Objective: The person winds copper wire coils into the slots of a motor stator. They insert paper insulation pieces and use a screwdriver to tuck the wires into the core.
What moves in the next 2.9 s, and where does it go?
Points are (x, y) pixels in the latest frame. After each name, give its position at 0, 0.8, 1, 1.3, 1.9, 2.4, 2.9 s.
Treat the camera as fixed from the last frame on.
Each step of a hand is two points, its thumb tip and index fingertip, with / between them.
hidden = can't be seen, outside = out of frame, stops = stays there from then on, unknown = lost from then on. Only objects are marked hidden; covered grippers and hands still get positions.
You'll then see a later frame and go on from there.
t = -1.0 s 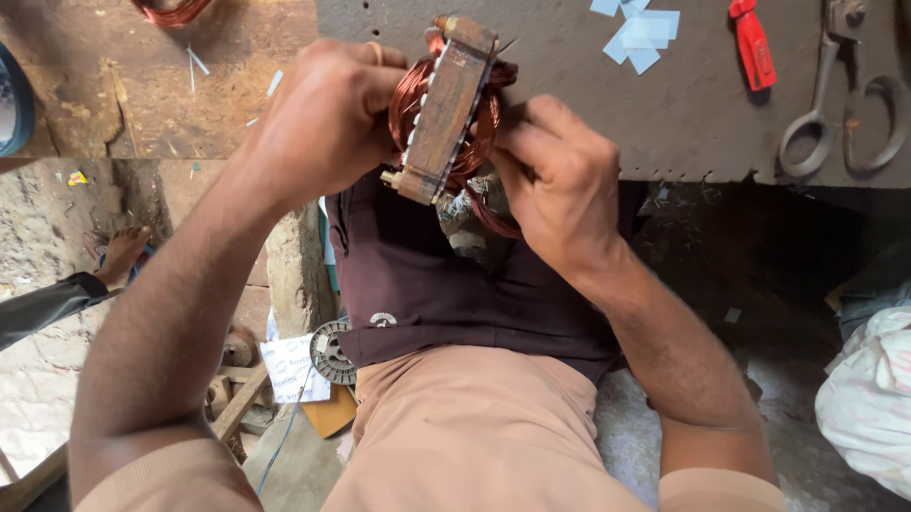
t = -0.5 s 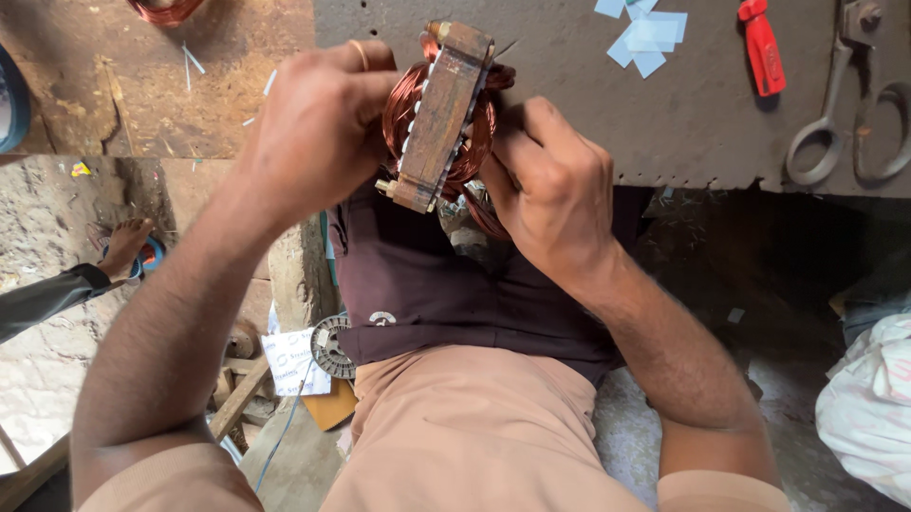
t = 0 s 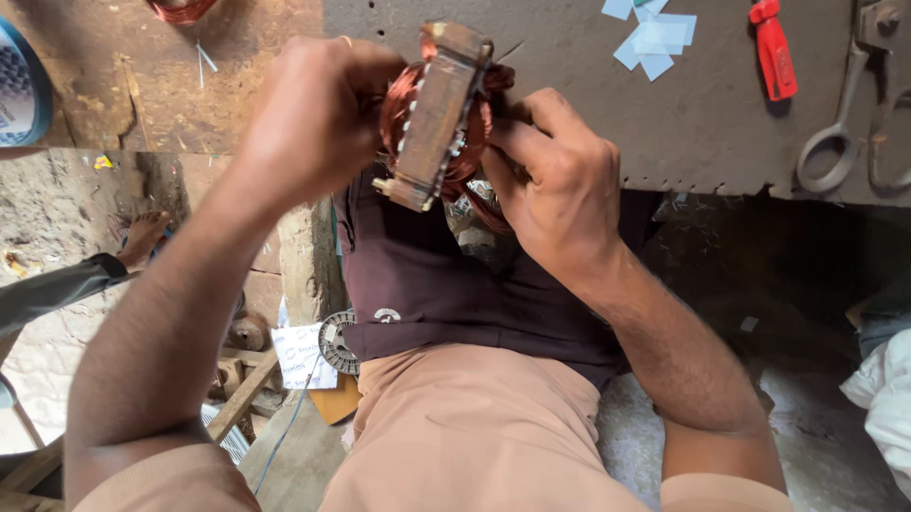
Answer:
motor stator with copper coils: (436, 117) (456, 110) (456, 111) (454, 109) (416, 124) (430, 110) (431, 112)
left hand: (403, 93)/(413, 83) (425, 102)/(443, 61) (413, 101)/(445, 46) (416, 94)/(449, 53) (419, 93)/(431, 44) (425, 69)/(430, 10) (461, 79)/(464, 33)
right hand: (480, 147)/(485, 130) (493, 153)/(494, 137) (548, 157)/(539, 146) (552, 167)/(498, 135) (496, 103)/(446, 38) (586, 180)/(595, 131) (666, 176)/(657, 151)

